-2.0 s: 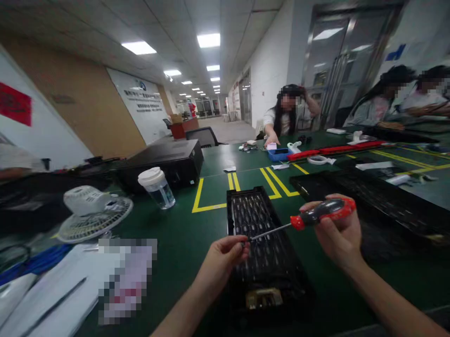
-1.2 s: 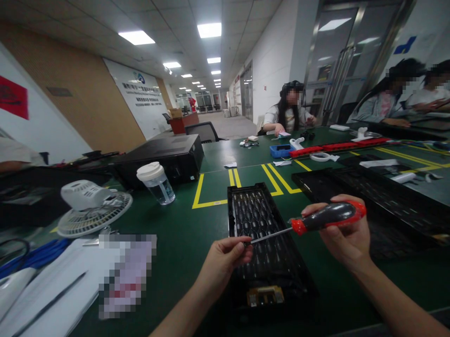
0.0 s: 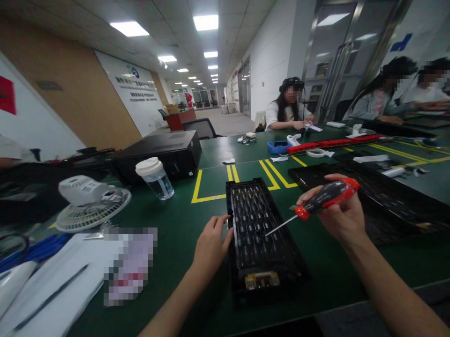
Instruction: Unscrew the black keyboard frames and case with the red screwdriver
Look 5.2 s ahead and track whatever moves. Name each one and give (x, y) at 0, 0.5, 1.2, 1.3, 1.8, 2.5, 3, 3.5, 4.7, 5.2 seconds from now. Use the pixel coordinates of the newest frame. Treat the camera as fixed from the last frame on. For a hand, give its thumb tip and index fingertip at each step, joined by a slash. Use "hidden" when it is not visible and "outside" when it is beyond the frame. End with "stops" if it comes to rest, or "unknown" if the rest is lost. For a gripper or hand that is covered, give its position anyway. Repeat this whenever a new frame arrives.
red and black screwdriver: (316, 201) (300, 220) (287, 222) (289, 222) (287, 224) (293, 229) (291, 231) (293, 234) (284, 228) (293, 226)
right hand: (332, 206)/(327, 178) (300, 228)/(297, 183) (286, 233)/(282, 191) (285, 233)/(282, 190) (285, 236)/(282, 193) (299, 243)/(292, 200) (296, 246)/(289, 203) (298, 252)/(290, 207) (299, 217)/(280, 204) (290, 228)/(295, 202)

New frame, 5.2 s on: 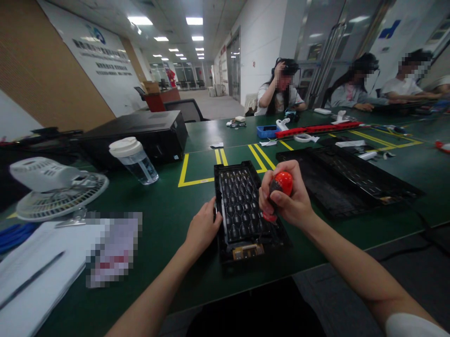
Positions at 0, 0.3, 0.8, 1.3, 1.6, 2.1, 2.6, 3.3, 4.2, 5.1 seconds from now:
red and black screwdriver: (278, 196) (270, 197) (273, 198) (269, 199) (269, 198) (261, 206) (270, 200) (270, 201) (266, 201) (265, 203)
right hand: (275, 196)/(280, 174) (280, 184)/(265, 175) (265, 204)/(274, 182) (266, 201)/(269, 183) (258, 205)/(268, 182) (259, 207)/(262, 189) (271, 196)/(256, 181) (273, 192)/(262, 175) (276, 186)/(256, 182) (261, 205)/(259, 185)

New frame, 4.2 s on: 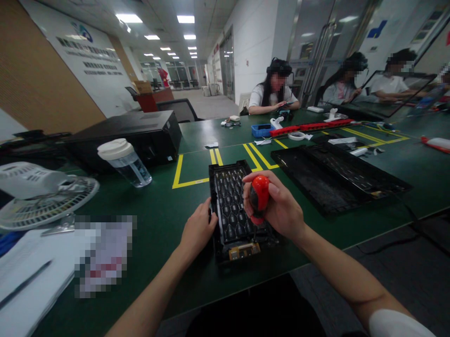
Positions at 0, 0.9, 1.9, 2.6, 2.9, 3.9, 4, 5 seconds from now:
red and black screwdriver: (259, 199) (257, 202) (264, 199) (308, 184) (303, 191) (294, 184) (295, 187) (297, 189)
left hand: (213, 212)/(211, 198) (214, 212)/(211, 198) (214, 212)/(212, 198) (238, 213)/(238, 205) (242, 209)/(242, 208) (240, 238)/(234, 227) (238, 237)/(233, 228) (240, 235)/(234, 233)
right hand: (268, 184)/(248, 181) (254, 204)/(251, 184) (247, 199)/(266, 183) (318, 153)/(316, 158) (304, 168)/(307, 173) (306, 164)/(309, 163) (307, 168)/(310, 165) (314, 173)/(313, 169)

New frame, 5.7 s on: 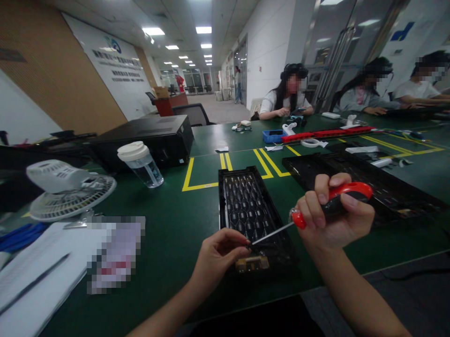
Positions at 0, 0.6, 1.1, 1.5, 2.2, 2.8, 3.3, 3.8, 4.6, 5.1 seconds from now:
red and black screwdriver: (318, 210) (317, 209) (285, 210) (266, 218) (261, 219) (220, 226) (221, 226) (226, 222) (228, 224) (220, 228)
small black screw: (250, 245) (252, 244) (239, 254) (228, 265) hidden hidden hidden hidden hidden hidden
left hand: (248, 250)/(245, 244) (244, 247)/(243, 238) (222, 225)/(220, 210) (221, 225)/(220, 211) (222, 226)/(220, 210) (221, 228)/(225, 223) (221, 229)/(223, 228) (221, 227)/(223, 225) (222, 228)/(225, 216) (222, 227)/(223, 226)
right hand: (346, 197)/(341, 189) (345, 195)/(342, 189) (287, 199)/(292, 196) (264, 209)/(268, 204) (257, 216)/(261, 210) (222, 212)/(202, 214) (226, 210)/(209, 213) (210, 231)/(233, 205) (210, 230)/(229, 206) (213, 221)/(210, 215)

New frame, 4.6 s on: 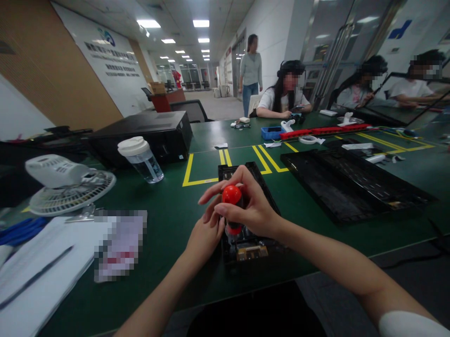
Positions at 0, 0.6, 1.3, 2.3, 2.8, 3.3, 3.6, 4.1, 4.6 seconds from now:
left hand: (223, 220)/(225, 209) (223, 218)/(224, 218) (222, 219)/(223, 222) (223, 219)/(224, 217) (222, 219)/(224, 212) (224, 221)/(224, 209) (222, 219)/(225, 218) stops
right hand: (217, 213)/(233, 193) (219, 204)/(215, 201) (231, 188)/(211, 191) (232, 194)/(216, 200) (216, 211)/(220, 192) (222, 218)/(219, 205) (221, 222)/(223, 203) (214, 211)/(219, 198) (217, 212)/(224, 197)

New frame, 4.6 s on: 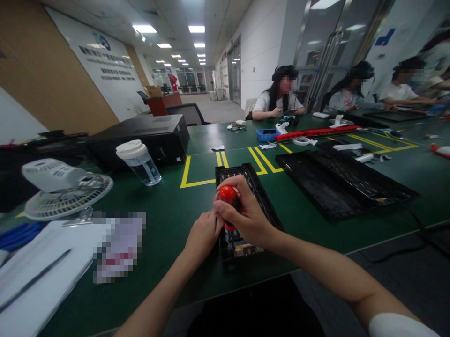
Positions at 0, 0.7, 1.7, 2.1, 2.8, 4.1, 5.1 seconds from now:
red and black screwdriver: (227, 205) (314, 202) (329, 210) (321, 213) (325, 266) (328, 226) (294, 178)
black keyboard frame: (247, 212) (245, 211) (177, 198) (175, 195) stops
black keyboard case: (323, 184) (323, 184) (327, 182) (327, 185) (280, 209) (262, 217) (258, 215)
left hand: (220, 216)/(221, 217) (221, 216)/(222, 215) (154, 204)/(149, 206) (154, 203)/(145, 204) (220, 219)/(227, 204) (225, 212)/(231, 208) (233, 229)/(232, 226)
right hand: (213, 208)/(220, 194) (322, 168)/(313, 177) (325, 215)/(327, 212) (321, 217)/(318, 214) (326, 263)/(319, 268) (323, 229)/(311, 221) (301, 149)/(310, 150)

